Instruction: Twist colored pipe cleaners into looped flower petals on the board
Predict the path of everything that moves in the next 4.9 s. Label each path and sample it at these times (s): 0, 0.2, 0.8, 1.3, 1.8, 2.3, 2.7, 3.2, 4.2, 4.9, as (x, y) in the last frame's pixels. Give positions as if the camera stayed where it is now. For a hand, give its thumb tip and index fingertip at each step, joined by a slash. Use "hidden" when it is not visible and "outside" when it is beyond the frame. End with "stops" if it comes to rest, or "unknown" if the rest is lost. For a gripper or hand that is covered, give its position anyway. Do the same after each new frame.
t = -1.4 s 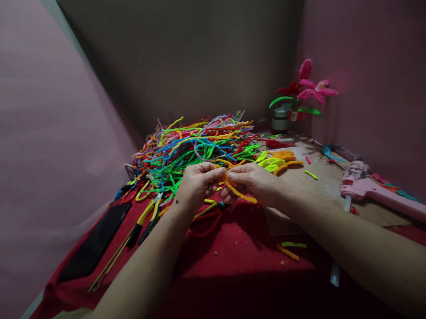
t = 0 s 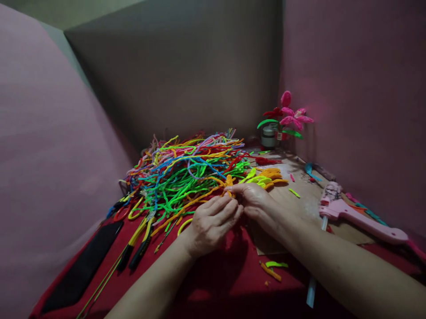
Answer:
orange pipe cleaner: (229, 185) (229, 181) (221, 183) (223, 183) (219, 187) (218, 189) (218, 193) (220, 184) (220, 184) (219, 189)
left hand: (232, 219)/(248, 211) (228, 208)/(241, 201) (219, 197)/(226, 197) (227, 206)/(234, 206) (216, 199)/(218, 184) (217, 203)/(218, 187) (217, 200)/(216, 185) (219, 197)/(217, 188) (219, 196)/(211, 184) (221, 198)/(217, 200)
right hand: (225, 191)/(229, 191) (224, 187)/(229, 189) (220, 190)/(224, 193) (222, 191)/(225, 193) (222, 193)/(221, 194) (224, 197)/(227, 204) (223, 198)/(224, 205) (224, 189)/(223, 189) (220, 189)/(224, 191) (220, 200)/(221, 196)

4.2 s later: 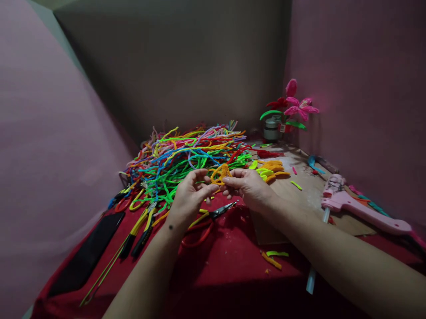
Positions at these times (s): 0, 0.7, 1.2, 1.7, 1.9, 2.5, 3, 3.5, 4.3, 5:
orange pipe cleaner: (221, 175) (220, 180) (222, 179) (221, 177) (224, 178) (227, 179) (227, 177) (228, 181) (225, 182) (229, 184)
left hand: (220, 187)/(212, 175) (222, 189)/(218, 191) (223, 194)/(220, 194) (221, 189)/(222, 181) (224, 191)/(223, 176) (224, 197)/(221, 202) (228, 188)/(227, 191) (229, 193)/(223, 203) (213, 180)/(212, 180) (226, 192)/(222, 196)
right hand: (221, 180)/(225, 182) (221, 191)/(222, 188) (221, 186)/(224, 189) (221, 185)/(222, 185) (221, 183)/(221, 185) (227, 183)/(229, 183) (224, 181)/(230, 186) (225, 173)/(229, 183) (225, 174)/(229, 182) (227, 170)/(230, 180)

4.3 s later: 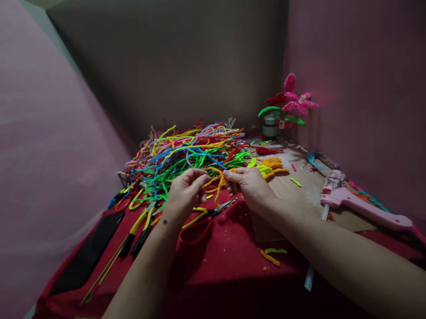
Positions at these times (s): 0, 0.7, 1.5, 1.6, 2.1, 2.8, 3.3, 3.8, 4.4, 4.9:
orange pipe cleaner: (222, 180) (226, 182) (216, 175) (216, 174) (217, 177) (218, 174) (220, 175) (218, 173) (218, 176) (223, 173)
left hand: (210, 178)/(209, 178) (224, 189)/(220, 193) (216, 186)/(212, 187) (217, 186)/(212, 187) (218, 190)/(214, 187) (221, 186)/(218, 184) (220, 184)/(218, 187) (220, 188)/(216, 186) (216, 193)/(215, 194) (219, 188)/(221, 192)
right hand: (222, 171)/(227, 179) (224, 167)/(227, 177) (218, 182)/(224, 182) (218, 182)/(224, 182) (218, 187)/(224, 178) (219, 179)/(223, 180) (218, 179)/(223, 183) (216, 180)/(222, 185) (218, 180)/(225, 185) (220, 177)/(226, 183)

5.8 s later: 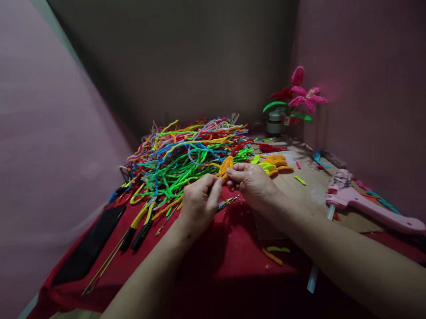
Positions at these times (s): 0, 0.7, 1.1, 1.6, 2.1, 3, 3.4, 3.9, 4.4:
left hand: (220, 181)/(221, 188) (223, 177)/(218, 182) (219, 175)/(218, 179) (221, 177)/(220, 183) (221, 179)/(219, 184) (220, 181)/(220, 186) (221, 178)/(217, 177) (229, 188)/(223, 193) (229, 185)/(228, 194)
right hand: (225, 171)/(230, 174) (220, 181)/(225, 182) (219, 184)/(220, 181) (222, 174)/(226, 176) (223, 174)/(226, 176) (220, 173)/(222, 183) (220, 173)/(222, 178) (226, 166)/(230, 174) (224, 169)/(225, 177)

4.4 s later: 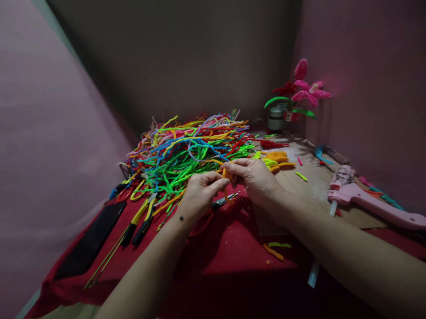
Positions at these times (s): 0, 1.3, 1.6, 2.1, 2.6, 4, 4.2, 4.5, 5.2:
left hand: (230, 180)/(229, 190) (225, 180)/(221, 190) (226, 183)/(223, 192) (222, 176)/(222, 182) (223, 178)/(223, 184) (220, 179)/(221, 180) (219, 179)/(221, 180) (220, 180)/(220, 183) (224, 176)/(222, 181)
right hand: (224, 165)/(226, 173) (222, 163)/(226, 175) (222, 170)/(226, 178) (220, 172)/(225, 177) (228, 175)/(225, 175) (218, 172)/(226, 181) (220, 174)/(226, 180) stops

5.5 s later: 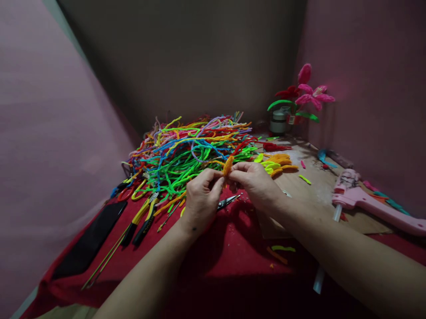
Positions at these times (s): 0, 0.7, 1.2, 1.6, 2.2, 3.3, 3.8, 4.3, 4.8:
orange pipe cleaner: (228, 167) (228, 168) (230, 171) (223, 167) (227, 167) (222, 174) (223, 176) (222, 177) (228, 170)
left hand: (224, 178)/(227, 181) (224, 180)/(227, 181) (226, 182)/(227, 184) (226, 176)/(222, 178) (226, 180)/(225, 182) (226, 175)/(226, 176) (228, 174)/(225, 173) (218, 165)/(219, 169) (227, 180)/(228, 185)
right hand: (229, 177)/(231, 179) (231, 179)/(231, 181) (229, 181)/(227, 182) (227, 177)/(226, 179) (225, 176)/(233, 181) (227, 188)/(229, 193) (227, 188)/(232, 193) (224, 185)/(230, 189) (227, 178)/(233, 181)

